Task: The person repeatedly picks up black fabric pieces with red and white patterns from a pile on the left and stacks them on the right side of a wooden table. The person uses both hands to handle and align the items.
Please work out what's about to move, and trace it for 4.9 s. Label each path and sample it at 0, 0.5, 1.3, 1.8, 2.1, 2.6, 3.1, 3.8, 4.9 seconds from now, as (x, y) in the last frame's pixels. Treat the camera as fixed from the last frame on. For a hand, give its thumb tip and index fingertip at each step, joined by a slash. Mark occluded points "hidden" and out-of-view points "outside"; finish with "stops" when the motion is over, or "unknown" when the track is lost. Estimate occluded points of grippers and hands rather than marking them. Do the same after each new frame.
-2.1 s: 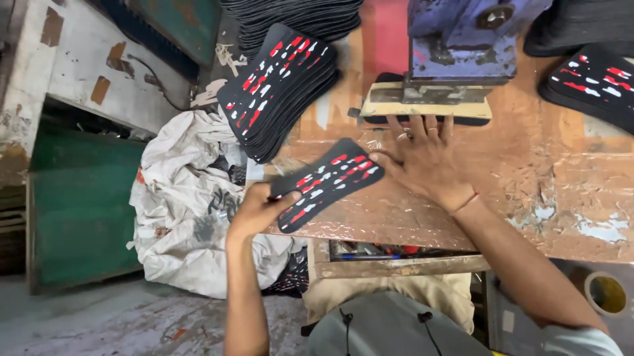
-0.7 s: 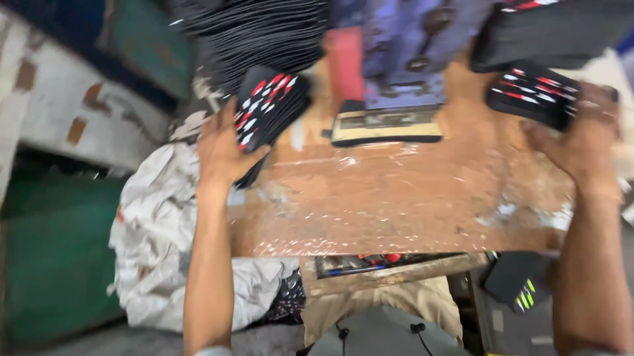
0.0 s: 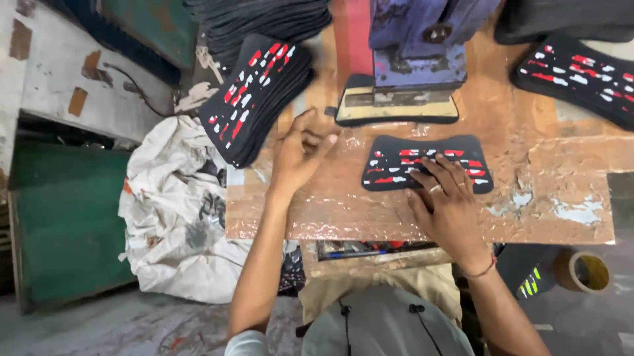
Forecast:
black fabric piece with red and white pattern: (397, 120) (398, 123) (312, 190) (304, 186) (233, 92) (241, 95) stops
black fabric piece with red and white pattern: (426, 165) (422, 171) (393, 126) (389, 124) (389, 124) (389, 124) (389, 124) (323, 177) (311, 191)
black fabric piece with red and white pattern: (582, 77) (582, 77) (582, 77) (582, 77) (582, 77) (527, 82) (426, 168) (424, 185) (398, 115)
left hand: (332, 139)/(309, 108) (352, 132)/(348, 114) (287, 205)/(285, 208) (280, 201)/(280, 194) (218, 113)/(209, 103) (303, 177)/(292, 159) (325, 158)/(308, 130) (289, 209)/(285, 178) (286, 202)/(287, 196)
right hand: (410, 195)/(415, 177) (387, 219)/(397, 185) (356, 172)/(362, 132) (388, 219)/(393, 187) (388, 216)/(392, 185) (524, 118)/(534, 116) (410, 199)/(418, 179) (382, 246)/(393, 200) (341, 163)/(350, 121)

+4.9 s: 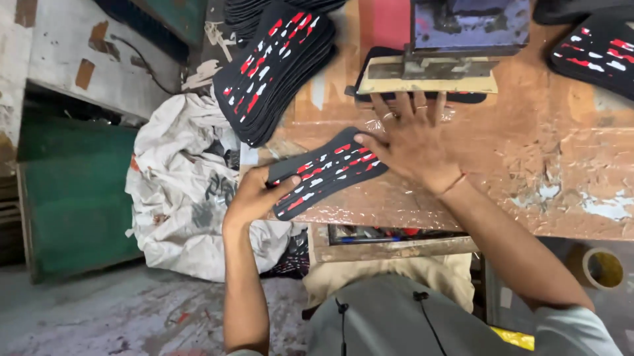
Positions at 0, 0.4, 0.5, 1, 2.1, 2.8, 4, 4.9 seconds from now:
black fabric piece with red and white pattern: (325, 173) (326, 177) (326, 173) (323, 178) (266, 67) (266, 67) (266, 67) hidden
black fabric piece with red and white pattern: (422, 97) (423, 106) (419, 102) (414, 108) (414, 108) (423, 103) (325, 168) (268, 69)
black fabric piece with red and white pattern: (600, 54) (600, 54) (600, 54) (600, 54) (462, 169) (440, 161) (419, 110) (419, 110)
left hand: (298, 183)/(298, 177) (299, 185)/(300, 175) (297, 185)/(298, 175) (294, 191)/(294, 180) (322, 160)/(315, 140) (365, 106)/(358, 81) (290, 187)/(292, 178) (242, 134)/(217, 116)
right hand: (359, 146)/(372, 101) (357, 147)/(372, 105) (368, 155)/(380, 112) (400, 203)/(407, 168) (456, 187)/(467, 163) (415, 194)/(426, 164) (397, 200)/(404, 161) (525, 150)/(547, 126)

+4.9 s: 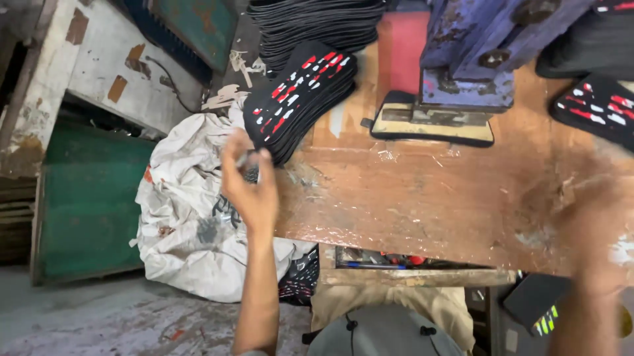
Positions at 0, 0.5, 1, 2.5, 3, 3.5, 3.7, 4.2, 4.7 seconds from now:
black fabric piece with red and white pattern: (432, 138) (432, 138) (444, 136) (348, 200) (296, 90) stops
black fabric piece with red and white pattern: (599, 109) (507, 198) (476, 192) (434, 140) (434, 140) (434, 140) (434, 140) (444, 134) (340, 208)
black fabric piece with red and white pattern: hidden outside outside outside outside (489, 201) (471, 190) (470, 188) (472, 138)
left hand: (268, 152)/(247, 134) (357, 182)/(349, 164) (387, 135)/(380, 109) (311, 205)/(313, 202) (254, 126)/(210, 101) (356, 189)/(350, 168) (356, 177)/(344, 150) (391, 133)/(387, 113) (308, 206)/(310, 201)
right hand: (539, 184)/(561, 163) (457, 226)/(470, 203) (437, 221)/(448, 197) (416, 226)/(422, 192) (476, 216)/(483, 186) (477, 218)/(487, 202) (440, 217)/(451, 193) (426, 227)/(439, 196) (409, 173)/(431, 132)

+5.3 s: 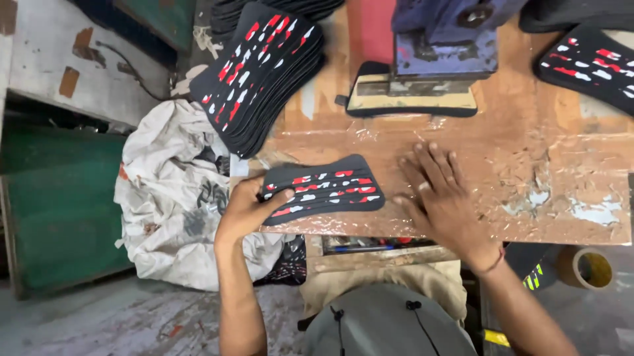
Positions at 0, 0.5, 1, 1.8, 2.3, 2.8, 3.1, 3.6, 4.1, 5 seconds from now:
black fabric piece with red and white pattern: (321, 190) (257, 92) (247, 71) (247, 71) (247, 71) (247, 71) (247, 71) (247, 71) hidden hidden
black fabric piece with red and white pattern: (410, 111) (410, 111) (410, 111) (410, 111) (353, 141) (333, 176) (327, 165) (274, 103) (260, 71) (260, 71)
black fabric piece with red and white pattern: (594, 65) (594, 65) (594, 65) (454, 170) (480, 164) (413, 118) (405, 122) (405, 122) (405, 122) (421, 118)
black fabric piece with red and white pattern: hidden hidden hidden (599, 75) (599, 75) (599, 75) (599, 75) (599, 75) (599, 75) (449, 176)
left hand: (291, 193)/(291, 182) (237, 118)/(231, 111) (306, 161)/(296, 141) (358, 121)/(335, 88) (310, 162)/(310, 139) (296, 183)/(296, 184) (292, 178)/(294, 175) (243, 140)/(241, 133) (307, 157)/(301, 140) (364, 116)/(347, 84)
right hand: (396, 198)/(404, 158) (404, 207)/(411, 174) unknown

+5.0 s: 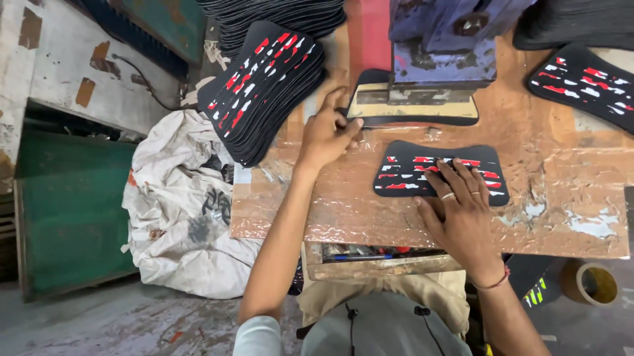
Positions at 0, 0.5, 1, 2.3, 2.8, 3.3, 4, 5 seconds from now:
black fabric piece with red and white pattern: (412, 121) (311, 179) (321, 182) (277, 47) (255, 85) stops
black fabric piece with red and white pattern: (440, 174) (469, 130) (408, 121) (378, 107) (378, 107) (409, 106) (329, 215) (324, 206)
black fabric piece with red and white pattern: (588, 85) (588, 85) (588, 85) hidden hidden (458, 140) (420, 142) (401, 130)
left hand: (359, 121)/(343, 91) (277, 208)/(280, 195) (289, 197)/(290, 192) (295, 91)/(258, 28) (360, 128)/(338, 85) (378, 111)/(370, 88) (297, 219)/(298, 212) (293, 213)/(296, 205)
right hand: (419, 200)/(429, 174) (408, 186)/(430, 141) (368, 168)/(376, 127) unknown

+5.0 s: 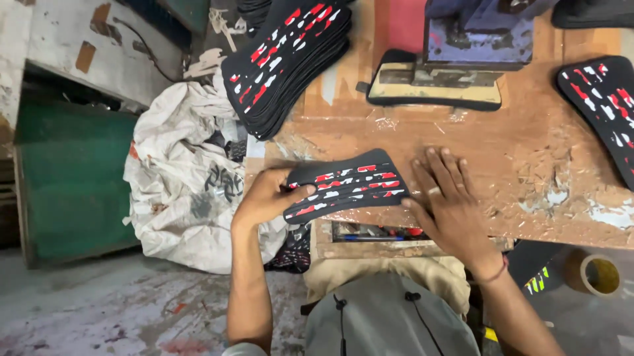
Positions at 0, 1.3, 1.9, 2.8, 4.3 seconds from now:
black fabric piece with red and white pattern: (345, 186) (283, 65) (283, 65) (283, 65) hidden
black fabric piece with red and white pattern: (434, 103) (434, 103) (437, 109) (330, 165) (279, 62)
black fabric piece with red and white pattern: (604, 114) (446, 181) (452, 180) (431, 109) (427, 115)
black fabric piece with red and white pattern: hidden (595, 128) (595, 128) (595, 128) (519, 184)
left hand: (312, 191)/(315, 183) (347, 162)/(341, 141) (379, 109)/(365, 77) (298, 181)/(298, 178) (337, 160)/(333, 136)
right hand: (406, 202)/(418, 161) (422, 191)/(432, 165) (425, 190)/(434, 166) (371, 149)/(388, 106) (476, 185)/(504, 157)

